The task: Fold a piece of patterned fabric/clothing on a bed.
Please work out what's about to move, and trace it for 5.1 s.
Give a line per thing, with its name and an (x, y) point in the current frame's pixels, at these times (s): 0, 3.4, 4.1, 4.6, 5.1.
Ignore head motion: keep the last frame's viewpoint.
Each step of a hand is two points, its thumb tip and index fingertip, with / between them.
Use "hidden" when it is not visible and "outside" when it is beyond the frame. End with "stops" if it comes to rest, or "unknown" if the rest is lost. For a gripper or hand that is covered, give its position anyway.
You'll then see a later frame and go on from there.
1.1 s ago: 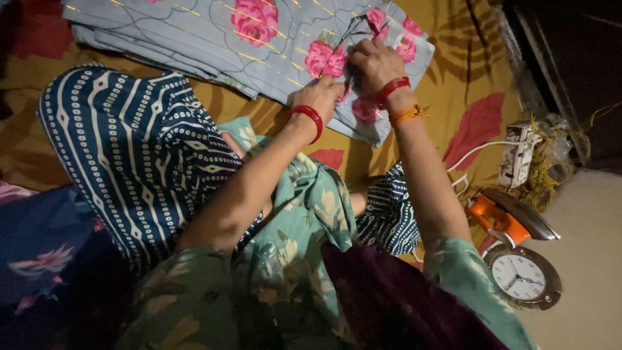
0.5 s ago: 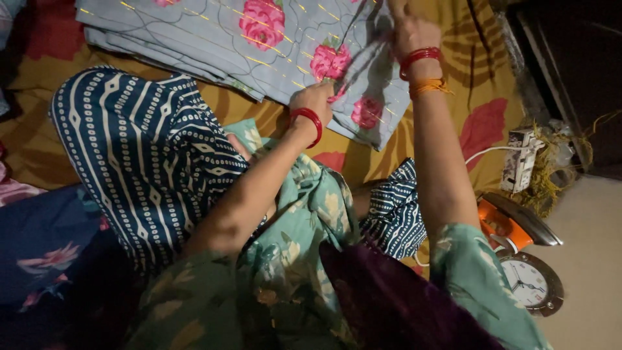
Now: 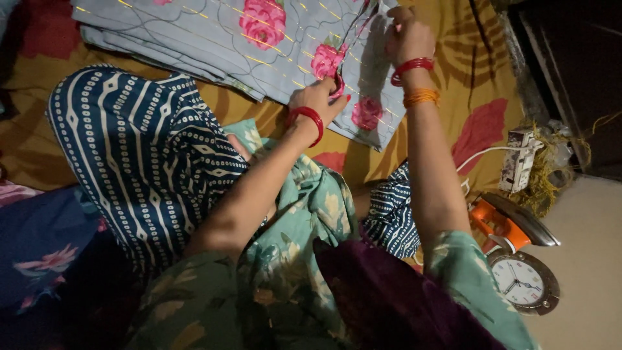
grey-blue fabric with pink roses: (260, 45) (307, 61) stops
left hand: (346, 98)/(334, 90) (377, 114)/(390, 81) (368, 121)/(376, 85) (320, 129)/(323, 92) (307, 135)/(313, 100)
right hand: (394, 27)/(392, 13) (443, 89)/(442, 95) (437, 118)/(452, 114) (379, 124)/(403, 117) (366, 135)/(389, 124)

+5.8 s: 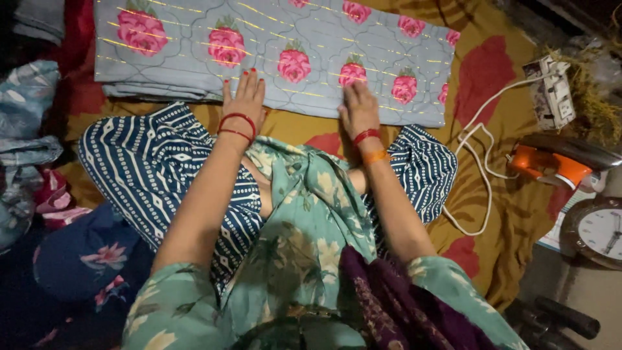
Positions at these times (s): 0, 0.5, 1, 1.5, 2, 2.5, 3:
grey-blue fabric with pink roses: (272, 53) (277, 57) (270, 47) (268, 32) (265, 38) (259, 29) (225, 25)
left hand: (265, 111)/(264, 79) (276, 104)/(280, 89) (287, 78)/(289, 86) (283, 76)/(293, 87) (296, 78)/(303, 92) (283, 71)/(295, 82) (189, 62)/(202, 60)
right hand: (338, 109)/(347, 85) (294, 100)/(293, 92) (296, 69)/(299, 64) outside outside outside outside

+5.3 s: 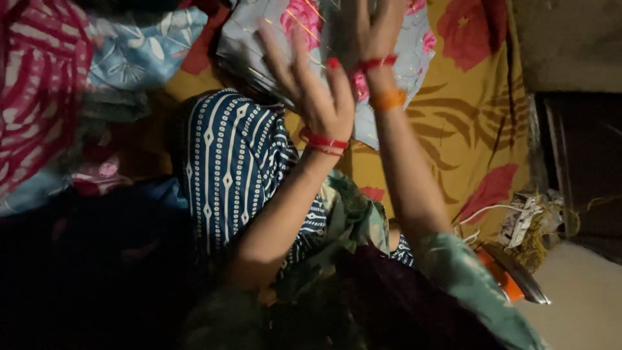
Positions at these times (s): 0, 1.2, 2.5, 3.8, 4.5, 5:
grey-blue fabric with pink roses: (326, 49) (350, 66) (348, 83) (330, 69) (320, 74) (393, 138)
left hand: (329, 57)/(284, 27) (348, 118)/(347, 70) (347, 133)/(352, 117) (378, 141)/(367, 99) (346, 123)/(347, 103) (376, 188)/(385, 175)

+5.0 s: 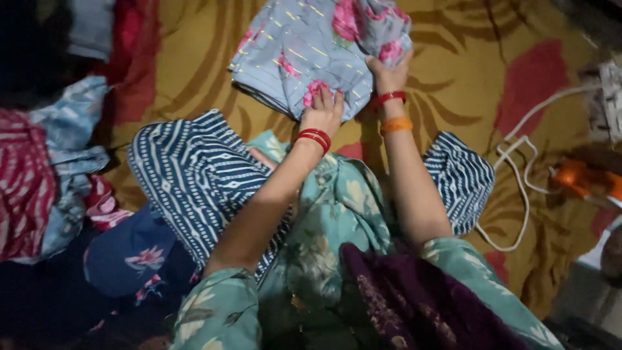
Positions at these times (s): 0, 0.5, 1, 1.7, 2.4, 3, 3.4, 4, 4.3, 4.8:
grey-blue fabric with pink roses: (319, 51) (351, 76) (344, 86) (343, 88) (341, 92) (348, 95) (347, 94) (352, 90) (349, 92) (342, 91)
left hand: (331, 107)/(334, 89) (369, 135)/(360, 111) (379, 114)/(379, 85) (380, 108)/(380, 91) (357, 83)/(357, 72) (362, 83)/(359, 73) (339, 69)/(330, 60) unknown
right hand: (368, 58)/(400, 37) (417, 75)/(444, 57) (418, 75)/(435, 69) (417, 70)/(419, 79) (402, 71)/(412, 74) (411, 77)/(413, 77) (416, 89)/(421, 86) (418, 71)/(425, 75) (415, 68)/(422, 74) (409, 64)/(413, 69)

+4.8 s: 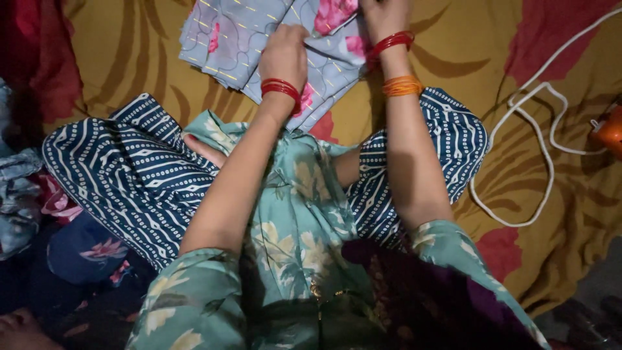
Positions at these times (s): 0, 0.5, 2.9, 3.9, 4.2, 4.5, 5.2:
grey-blue fabric with pink roses: (280, 44) (288, 43) (275, 32) (290, 41) (293, 38) (299, 37) (290, 31)
left hand: (299, 44)/(306, 31) (284, 30)/(286, 22) outside unknown
right hand: outside (341, 0)/outside outside (295, 36)/(304, 4) (332, 38)/(347, 30) (367, 22)/(381, 5) (317, 57)/(314, 21)

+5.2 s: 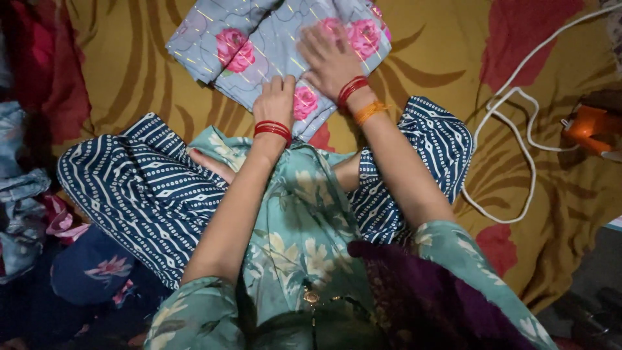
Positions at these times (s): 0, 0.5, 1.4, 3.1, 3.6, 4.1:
grey-blue fabric with pink roses: (280, 51) (281, 49) (281, 46) (277, 40) stops
left hand: (285, 94)/(287, 85) (275, 95)/(271, 87) (284, 109)/(271, 97) (289, 91)/(262, 36) outside outside
right hand: (307, 73)/(303, 41) (350, 32)/(348, 24) (358, 14)/(367, 12) outside outside unknown

